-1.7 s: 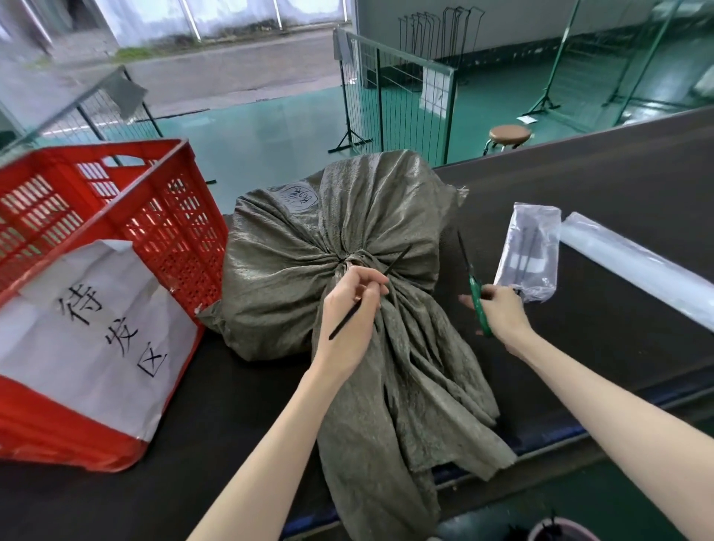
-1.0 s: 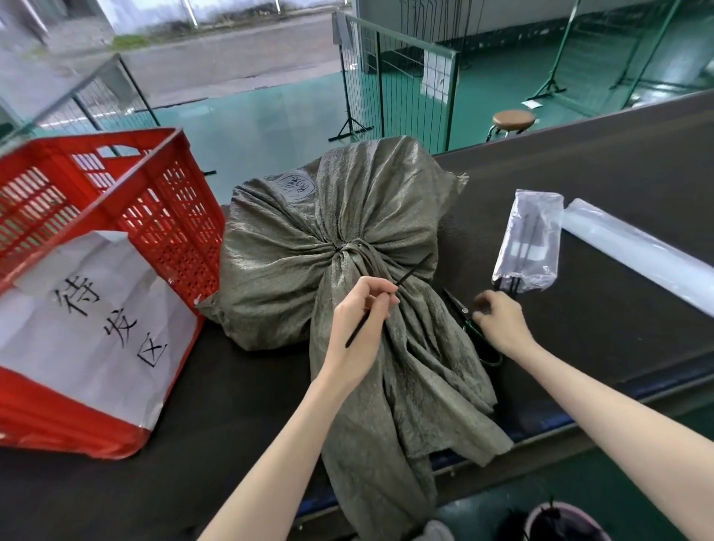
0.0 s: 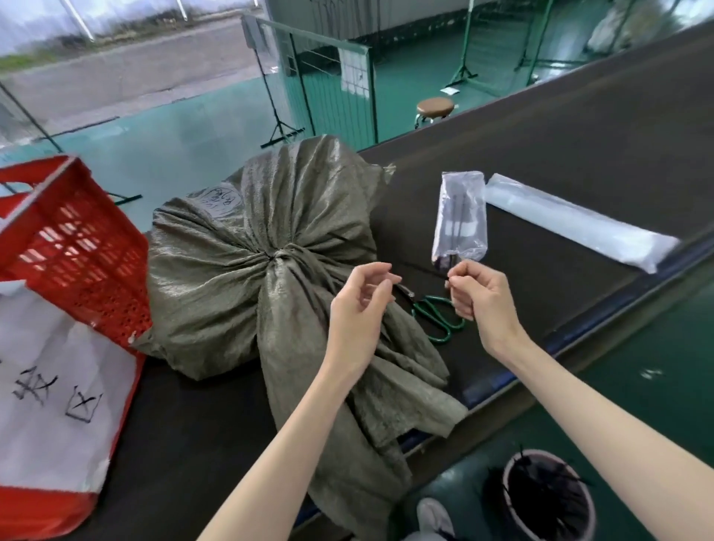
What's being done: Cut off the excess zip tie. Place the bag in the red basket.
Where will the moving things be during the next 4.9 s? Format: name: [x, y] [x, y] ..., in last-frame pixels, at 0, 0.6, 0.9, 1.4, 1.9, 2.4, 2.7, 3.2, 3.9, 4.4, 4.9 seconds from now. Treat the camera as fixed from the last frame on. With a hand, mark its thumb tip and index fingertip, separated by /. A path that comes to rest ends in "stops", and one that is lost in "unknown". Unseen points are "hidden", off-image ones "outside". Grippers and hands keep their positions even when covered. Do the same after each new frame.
black zip tie piece: [450, 283] [635, 393] [659, 474] hidden hidden hidden hidden hidden hidden hidden hidden
gray-green woven bag: [281, 268] [281, 268] [281, 268] [281, 268] [281, 268] [281, 268] [281, 268] [293, 271] [294, 276] [295, 287] [309, 295]
left hand: [387, 283]/[395, 271] [510, 379]/[518, 374] [539, 395]/[549, 389] [554, 396]/[568, 391] [530, 373]/[543, 367] [381, 298]/[392, 285] [254, 298]/[254, 278] [192, 298]/[140, 295] [190, 304]/[187, 317] [192, 322]/[191, 324] [200, 354]/[197, 345]
right hand: [450, 280]/[452, 286] [658, 439]/[669, 448] [692, 502]/[681, 507] [668, 510]/[666, 518] [617, 422]/[609, 422] [466, 314]/[459, 304] [372, 271]/[371, 251] [327, 209]/[349, 190] [335, 215]/[355, 214] [346, 230]/[353, 220] [362, 243]/[360, 233]

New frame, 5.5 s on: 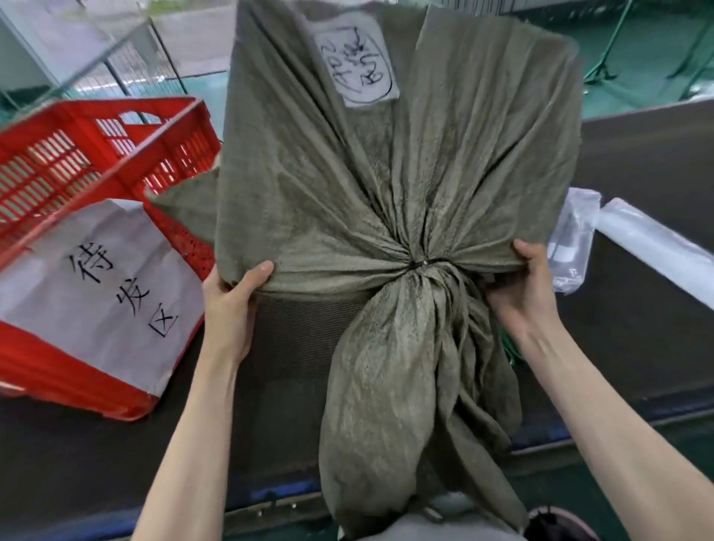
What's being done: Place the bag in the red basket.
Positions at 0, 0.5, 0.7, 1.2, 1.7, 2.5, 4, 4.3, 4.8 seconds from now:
gray-green woven bag: [415, 251] [399, 191] [369, 174] [264, 139] [140, 92] [75, 137] [128, 223] [119, 220] [74, 226]
left hand: [269, 264]/[262, 247] [215, 227]/[189, 199] [170, 217]/[140, 192] outside outside outside [164, 241]/[124, 222] [227, 256]/[176, 230] [59, 179]/[58, 175]
right hand: [508, 242]/[499, 227] [514, 149]/[501, 118] [475, 122]/[466, 83] [323, 58]/[319, 21] outside [67, 13]/[79, 25] [186, 199]/[188, 178] [181, 207]/[167, 188] [190, 187]/[181, 175]

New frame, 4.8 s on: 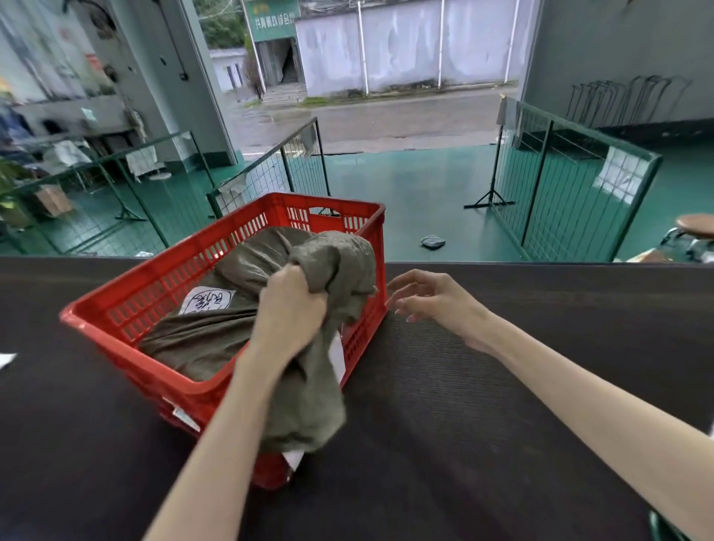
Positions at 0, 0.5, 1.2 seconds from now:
gray-green woven bag: [273, 301] [250, 282] [256, 284]
left hand: [312, 289]/[307, 282] [206, 261]/[214, 248] [262, 352]/[246, 368]
right hand: [396, 306]/[388, 292] [389, 308]/[380, 306] [392, 324]/[385, 323]

